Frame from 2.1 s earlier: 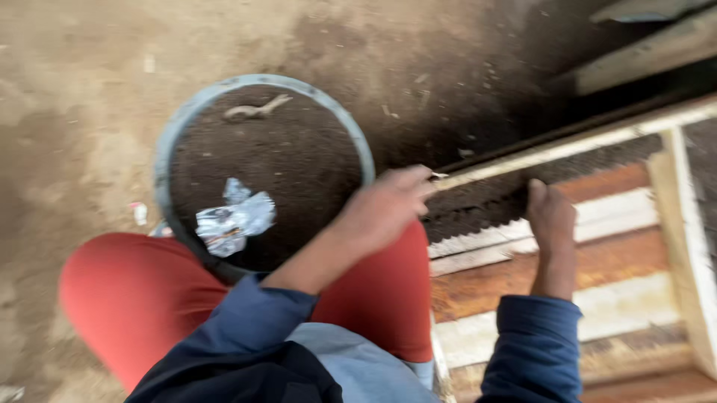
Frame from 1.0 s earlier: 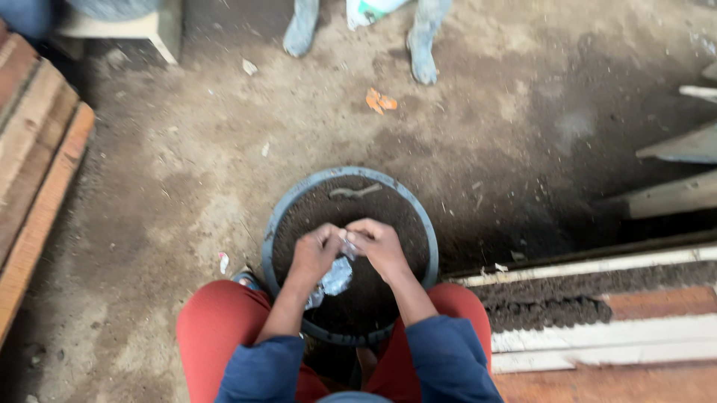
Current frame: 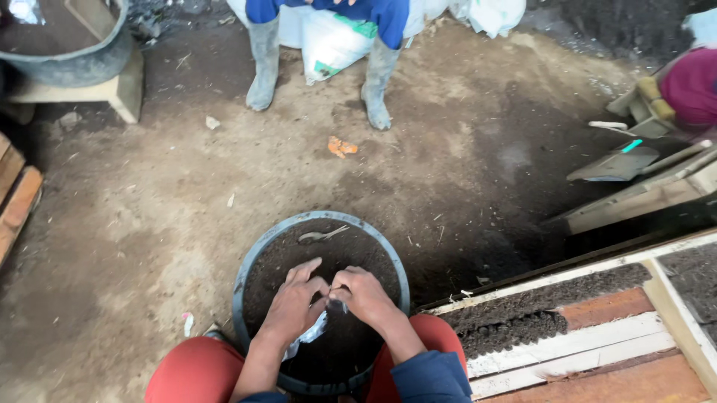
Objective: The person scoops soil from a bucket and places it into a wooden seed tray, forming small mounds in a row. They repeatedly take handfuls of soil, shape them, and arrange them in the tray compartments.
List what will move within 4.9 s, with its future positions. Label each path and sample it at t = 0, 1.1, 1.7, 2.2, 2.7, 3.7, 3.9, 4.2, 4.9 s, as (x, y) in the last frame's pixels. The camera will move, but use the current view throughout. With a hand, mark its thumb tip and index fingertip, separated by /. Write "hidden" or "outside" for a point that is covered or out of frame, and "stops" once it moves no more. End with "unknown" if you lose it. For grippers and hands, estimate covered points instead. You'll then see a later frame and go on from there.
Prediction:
small clear plastic seedling bag: (335, 303) (315, 307) (331, 298) (333, 298) (328, 279) (336, 290) (352, 296) (530, 282) (564, 315)
left hand: (327, 301)/(324, 298) (312, 298)/(299, 312) (325, 296)/(333, 291) (335, 303)/(338, 295) (335, 294)/(333, 285) (352, 305)/(353, 290) (361, 315)/(351, 295) (425, 311)/(431, 301) (421, 294)/(439, 285)
right hand: (331, 295)/(336, 295) (317, 315)/(320, 310) (344, 242)/(338, 246) (343, 299)/(335, 297) (349, 284)/(337, 253) (327, 279)/(327, 266) (354, 305)/(352, 291) (520, 292)/(526, 275) (569, 299)/(582, 307)

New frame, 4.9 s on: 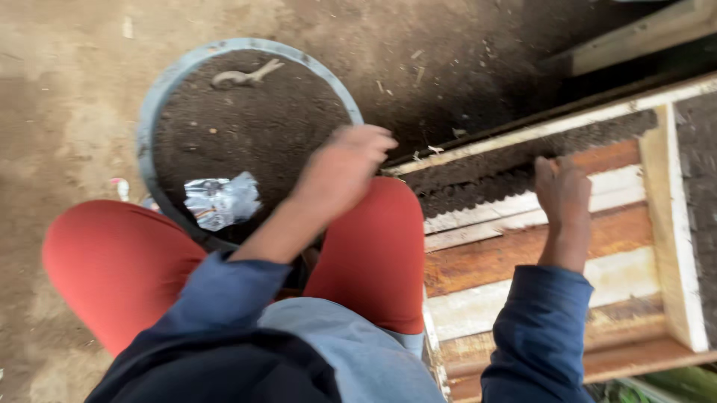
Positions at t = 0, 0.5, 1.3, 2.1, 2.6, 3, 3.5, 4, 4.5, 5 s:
small clear plastic seedling bag: hidden hidden (233, 152) (255, 156) (251, 156) (257, 145) (261, 155) (263, 159) (558, 156) (538, 171)
left hand: (368, 157)/(392, 146) (232, 170)/(221, 175) (217, 141)/(223, 132) (243, 154)/(257, 145) (252, 158)/(251, 140) (254, 165)/(252, 131) (277, 168)/(276, 153) (287, 174)/(284, 148) (449, 209)/(465, 193) (476, 221)/(486, 200)
right hand: (543, 158)/(553, 165) (288, 115)/(284, 106) (238, 152)/(245, 150) (267, 100)/(270, 106) (242, 110)/(232, 118) (274, 154)/(261, 148) (275, 89)/(268, 113) (245, 181)/(238, 139) (535, 168)/(548, 150) (549, 152)/(548, 168)

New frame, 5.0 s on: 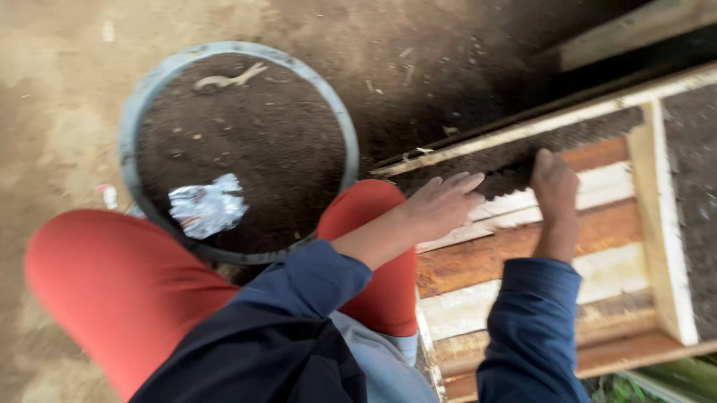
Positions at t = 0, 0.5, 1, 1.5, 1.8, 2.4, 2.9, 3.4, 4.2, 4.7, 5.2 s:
small clear plastic seedling bag: hidden hidden (228, 170) (229, 170) (225, 174) (247, 159) (244, 155) (250, 148) (260, 157) (551, 157) (536, 170)
left hand: (469, 222)/(478, 201) (225, 186)/(208, 183) (218, 165)/(216, 156) (228, 166)/(229, 172) (209, 160)/(226, 162) (244, 162)/(247, 146) (247, 152)/(254, 141) (259, 165)/(254, 150) (285, 177)/(276, 164) (428, 198)/(439, 178) (485, 201)/(492, 181)
right hand: (540, 152)/(540, 167) (318, 109)/(317, 99) (223, 168)/(222, 150) (222, 177)/(231, 176) (263, 131)/(281, 105) (252, 87)/(244, 96) (267, 169)/(257, 159) (269, 178)/(259, 150) (238, 184)/(237, 128) (529, 167)/(544, 148) (546, 150)/(552, 158)

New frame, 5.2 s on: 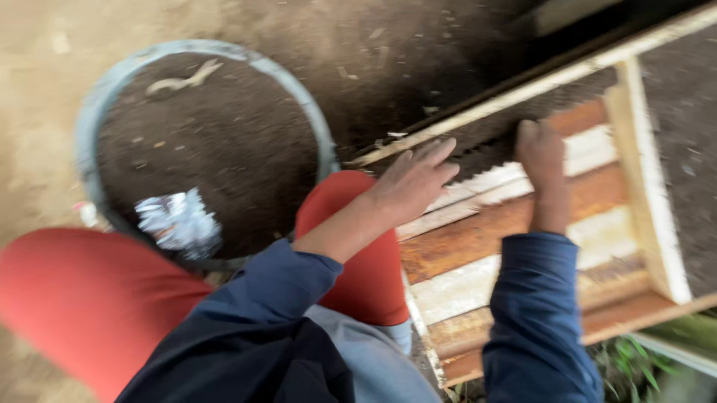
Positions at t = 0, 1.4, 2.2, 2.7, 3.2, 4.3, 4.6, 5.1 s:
small clear plastic seedling bag: hidden hidden hidden (208, 165) (178, 169) (227, 169) (216, 167) (226, 156)
stack of flat bluish plastic bags: (190, 222) (181, 171) (192, 183) (194, 190) (179, 197) (163, 186) stops
left hand: (458, 182)/(463, 161) (171, 141)/(192, 155) (173, 148)/(173, 152) (176, 148)/(179, 167) (168, 157)/(169, 162) (224, 172)/(226, 156) (223, 170)/(226, 153) (233, 178)/(231, 160)
right hand: (522, 121)/(530, 129) (170, 138)/(188, 171) (221, 138)/(214, 130) (192, 148)/(196, 147) (192, 173)/(194, 170) (222, 99)/(211, 115) (214, 153)/(198, 157) (250, 173)/(223, 124)

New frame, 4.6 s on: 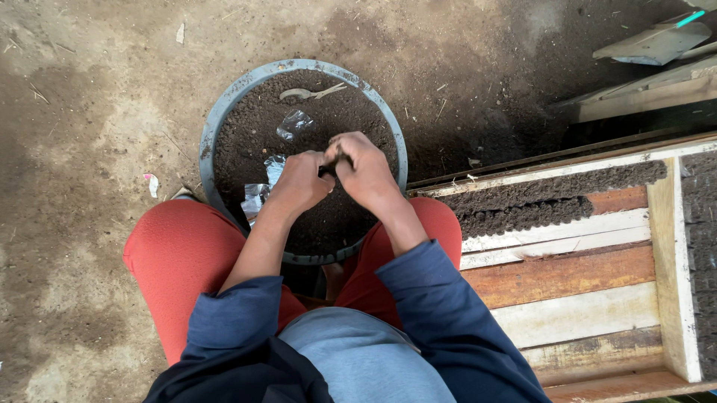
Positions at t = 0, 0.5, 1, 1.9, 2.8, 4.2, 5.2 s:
small clear plastic seedling bag: (328, 169) (331, 161) (337, 171) (615, 189) hidden hidden hidden
small clear plastic seedling bag: (294, 124) (294, 124) (294, 124) (294, 124) (293, 126) (295, 165) (322, 160)
left hand: (330, 172)/(332, 159) (334, 181)/(331, 165) (349, 189)/(346, 167) (493, 228)/(506, 208) (289, 141)/(271, 127) (286, 156)/(300, 162) (319, 163)/(331, 147)
right hand: (337, 156)/(323, 157) (351, 180)/(340, 134) (367, 100)/(366, 134) (593, 195)/(610, 182) (497, 135)/(501, 125) (300, 159)/(310, 124) (340, 176)/(330, 170)

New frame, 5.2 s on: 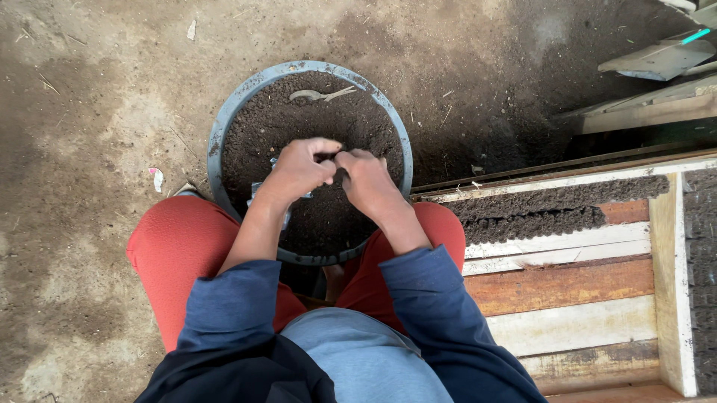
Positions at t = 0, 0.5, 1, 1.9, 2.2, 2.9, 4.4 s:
small clear plastic seedling bag: (330, 160) (326, 155) (336, 168) (633, 216) (585, 209) hidden hidden
left hand: (328, 164)/(340, 148) (332, 173)/(333, 159) (356, 187)/(340, 154) (520, 262)/(532, 244) (514, 269)/(529, 247) (279, 158)/(270, 163) (300, 164)/(302, 169)
right hand: (348, 177)/(338, 171) (321, 181)/(328, 163) (349, 115)/(349, 148) (613, 219)/(624, 206) (593, 201)/(590, 208) (378, 125)/(375, 122) (312, 163)/(315, 154)

